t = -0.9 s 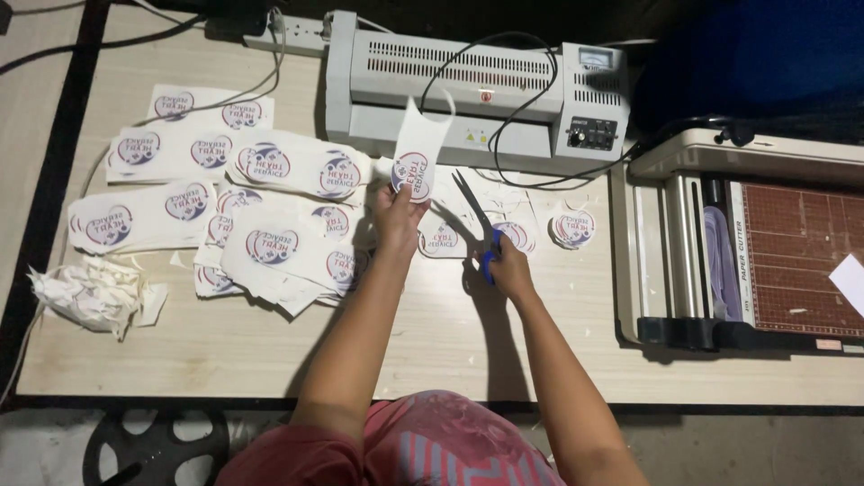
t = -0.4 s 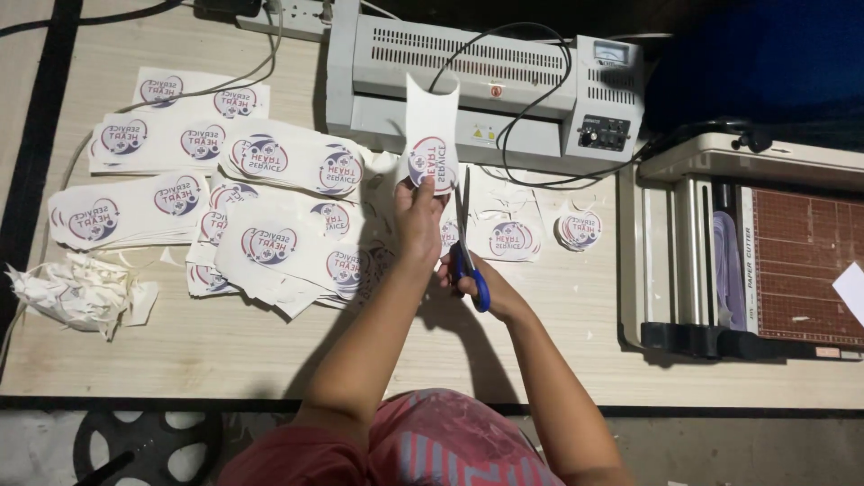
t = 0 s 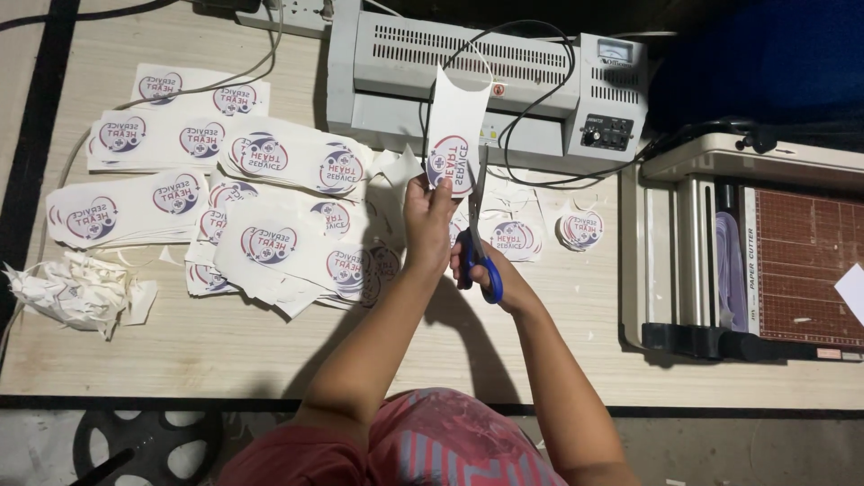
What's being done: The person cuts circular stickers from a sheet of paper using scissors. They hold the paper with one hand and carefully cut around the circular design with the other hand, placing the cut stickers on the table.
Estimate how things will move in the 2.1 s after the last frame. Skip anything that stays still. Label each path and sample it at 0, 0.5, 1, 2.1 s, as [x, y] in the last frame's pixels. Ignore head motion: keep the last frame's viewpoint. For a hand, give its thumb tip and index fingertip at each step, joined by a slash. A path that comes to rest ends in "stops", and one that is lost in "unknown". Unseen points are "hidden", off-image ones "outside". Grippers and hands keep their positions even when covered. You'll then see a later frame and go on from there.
blue-handled scissors: [475, 234] [485, 234] [493, 234] [499, 236]
white paper strip with one round logo sticker: [455, 135] [469, 133] [487, 141] [500, 156]
left hand: [446, 181]/[443, 173] [452, 178]/[449, 175] [470, 189]/[465, 182] [462, 187]/[466, 178]
right hand: [480, 273]/[453, 252] [475, 271]/[475, 261] stops

